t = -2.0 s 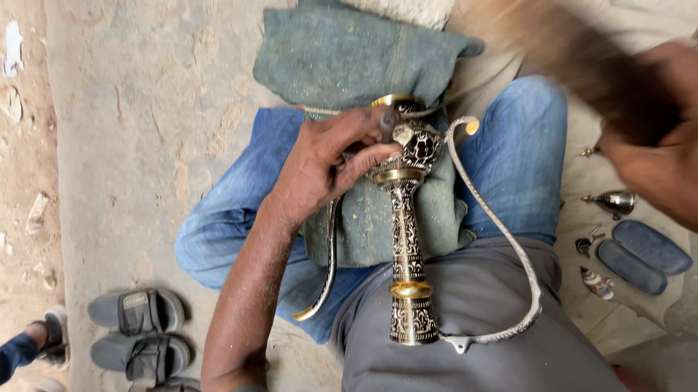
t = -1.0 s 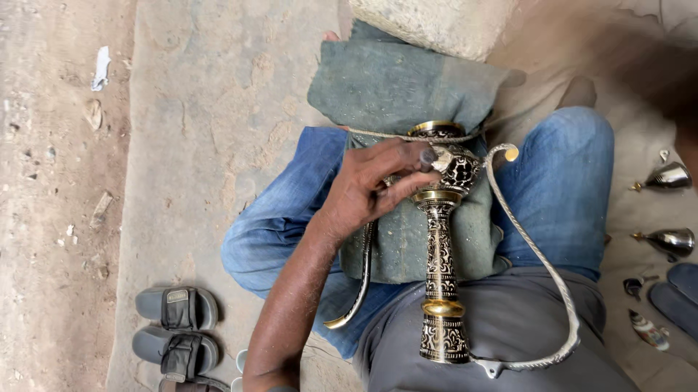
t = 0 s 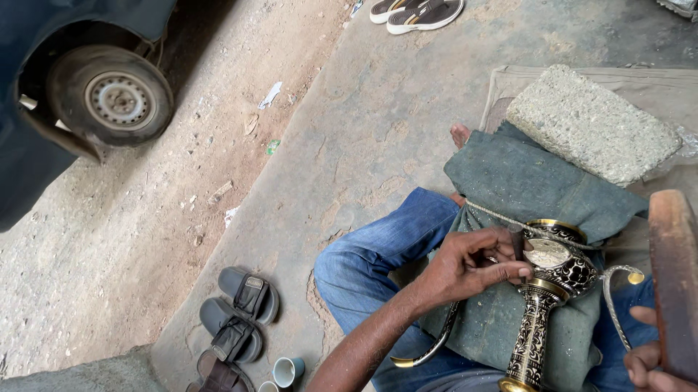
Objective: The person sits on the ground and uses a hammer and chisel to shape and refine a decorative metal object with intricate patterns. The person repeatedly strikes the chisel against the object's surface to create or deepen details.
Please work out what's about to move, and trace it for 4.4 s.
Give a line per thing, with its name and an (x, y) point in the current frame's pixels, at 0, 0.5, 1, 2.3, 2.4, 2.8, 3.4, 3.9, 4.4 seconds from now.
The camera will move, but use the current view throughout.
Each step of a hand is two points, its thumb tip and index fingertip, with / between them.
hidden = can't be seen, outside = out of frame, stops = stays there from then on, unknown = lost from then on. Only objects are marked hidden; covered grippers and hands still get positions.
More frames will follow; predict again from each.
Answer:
wooden mallet stick: (676, 283) (695, 302) outside outside outside outside outside outside outside
left hand: (519, 272)/(518, 256) (525, 270)/(521, 259) (526, 273)/(522, 265) (532, 274)/(532, 255) (533, 275)/(534, 254) (534, 273)/(536, 251) (530, 275)/(532, 254) (528, 272)/(525, 264) (528, 274)/(526, 266)
right hand: (609, 345)/(599, 276) (619, 329)/(613, 270) (628, 338)/(624, 272) (635, 322)/(628, 260) (635, 326)/(624, 259) (646, 323)/(632, 259) (650, 326)/(636, 263) (639, 330)/(633, 274) (645, 341)/(643, 284)

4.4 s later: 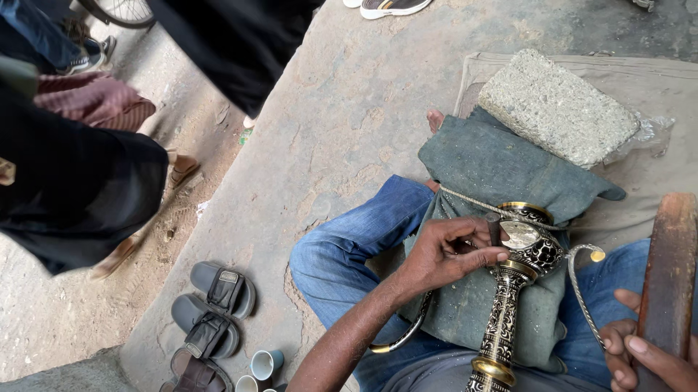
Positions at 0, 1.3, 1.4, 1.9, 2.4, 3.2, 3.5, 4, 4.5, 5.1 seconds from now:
wooden mallet stick: (667, 289) (654, 303) (688, 337) outside outside outside outside outside outside outside
small metal chisel: (494, 232) (491, 230) (492, 236) (507, 225) (515, 222) (509, 238) (517, 234) (524, 251) (531, 251) (523, 246)
left hand: (499, 256)/(497, 249) (491, 255)/(491, 245) (490, 256)/(485, 251) (511, 255)/(510, 219) (516, 255)/(518, 213) (514, 262)/(517, 223) (522, 264)/(522, 224) (526, 271)/(533, 245) (529, 270)/(532, 245) (522, 266)/(523, 234)
right hand: (604, 314)/(602, 262) (633, 331)/(620, 285) (667, 371)/(647, 319) outside outside outside outside outside outside outside

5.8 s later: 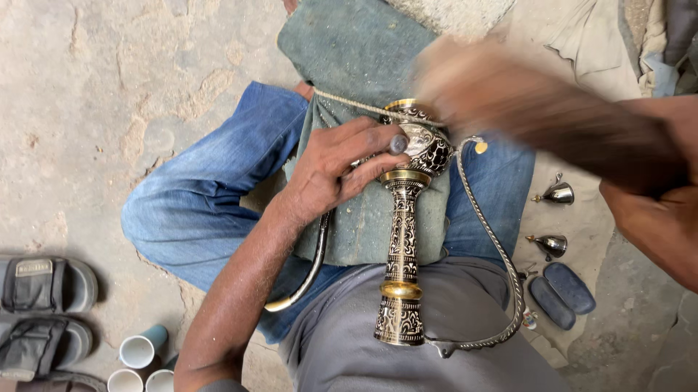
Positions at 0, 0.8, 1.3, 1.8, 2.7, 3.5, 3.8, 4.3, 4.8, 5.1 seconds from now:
wooden mallet stick: (551, 114) (499, 74) (457, 93) (487, 108) (539, 132) (551, 88) (543, 63) (523, 114) (538, 77) (508, 104)
small metal chisel: (398, 145) (356, 134) (368, 149) (359, 140) (400, 155) (372, 112) (385, 118) (387, 134) stops
left hand: (401, 166)/(398, 140) (385, 153)/(368, 142) (393, 160)/(375, 147) (388, 159)/(374, 137) (399, 174)/(403, 148) (390, 142)/(368, 123) (393, 153)/(388, 107) (397, 152)/(391, 107) (394, 153)/(387, 112) (394, 156)/(384, 128)
right hand: (616, 164)/(604, 132) (619, 101)/(605, 72) (591, 91)/(576, 63) (612, 78)/(600, 48) (633, 168)/(610, 130) (618, 139)/(607, 112) (628, 107)/(616, 76) (622, 127)/(597, 94) (604, 121)/(589, 87) (596, 123)/(581, 91)

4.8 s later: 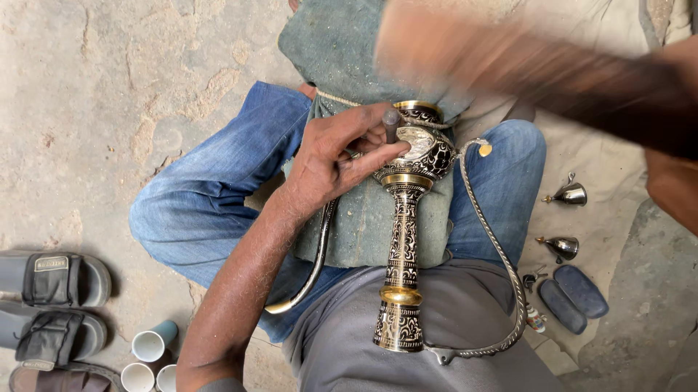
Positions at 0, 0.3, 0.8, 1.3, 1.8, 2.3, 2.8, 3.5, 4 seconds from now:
wooden mallet stick: (551, 74) (518, 102) (542, 72) (582, 72) (520, 118) (493, 194) (565, 204) (471, 210) (542, 200)
small metal chisel: (390, 126) (389, 131) (391, 131) (387, 130) (382, 142) (344, 124) (450, 148) (438, 172) (444, 162)
left hand: (400, 153)/(392, 111) (399, 156)/(390, 127) (399, 156)/(393, 122) (397, 158)/(394, 117) (391, 163)/(385, 134) (361, 151)/(350, 141) (438, 172)/(465, 138) (416, 185)/(446, 155) (426, 181)/(452, 153)
right hand: (620, 120)/(605, 84) (612, 122)/(596, 88) (615, 127)/(610, 92) (606, 150)/(601, 112) (622, 139)/(605, 100) (462, 232)/(468, 206) (517, 243)/(542, 204) (479, 259)/(489, 240) (495, 229)/(508, 213)

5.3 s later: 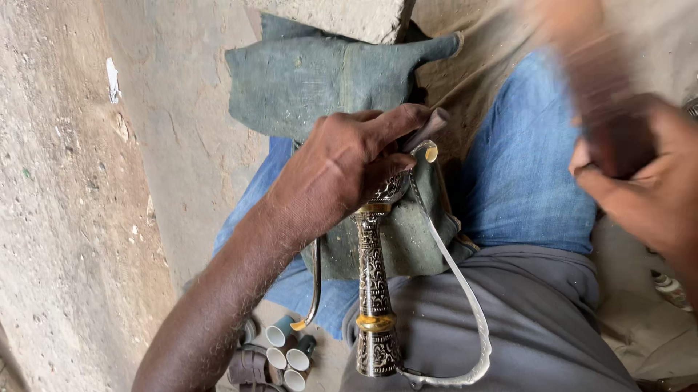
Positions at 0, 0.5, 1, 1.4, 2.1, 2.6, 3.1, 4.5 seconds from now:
wooden mallet stick: (594, 82) (541, 105) (533, 117) (641, 85) (633, 118) (625, 103) (473, 159) (463, 155)
small metal chisel: (425, 130) (422, 130) (420, 130) (423, 130) (376, 152) (350, 155) hidden hidden
left hand: (414, 160)/(431, 114) (410, 165)/(426, 116) (412, 164)/(424, 111) (410, 161)/(424, 105) (401, 177)/(391, 151) (386, 171)/(359, 145) (370, 171)/(355, 144) (388, 180)/(386, 146)
right hand: (571, 160)/(584, 128) (576, 177)/(575, 144) (590, 168)/(581, 133) (593, 164)/(597, 140) (560, 167)/(574, 143) (573, 198)/(609, 162) (567, 205)/(571, 157) (546, 190)/(562, 164)

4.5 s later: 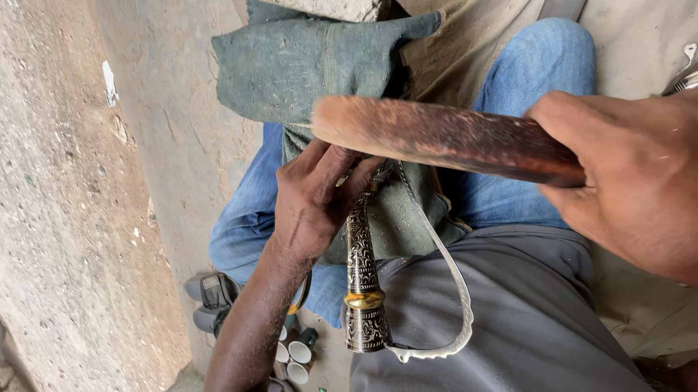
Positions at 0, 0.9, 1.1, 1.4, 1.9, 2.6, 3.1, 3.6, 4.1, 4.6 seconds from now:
wooden mallet stick: (449, 137) (497, 143) (497, 148) (563, 94) (509, 159) (610, 113) (497, 129) (497, 128) (536, 97) (499, 137)
small metal chisel: hidden hidden hidden (385, 141) (379, 137) (372, 132) (377, 132) (383, 134) (386, 133) (390, 138)
left hand: (376, 164)/(372, 129) (384, 166)/(382, 122) (384, 167)/(383, 120) (387, 166)/(387, 128) (386, 167)/(388, 126) (386, 162)/(372, 135) (382, 164)/(376, 123) (384, 163)/(380, 131) (385, 164)/(388, 126) (386, 161)/(389, 128)
right hand: (532, 168)/(546, 141) (561, 190)/(564, 151) (563, 200)/(557, 155) (546, 174)/(577, 139) (561, 201)/(561, 163) (543, 211)/(560, 167) (588, 168)/(585, 127) (582, 170)/(584, 128) (576, 161)/(596, 110) (573, 172)/(573, 120)

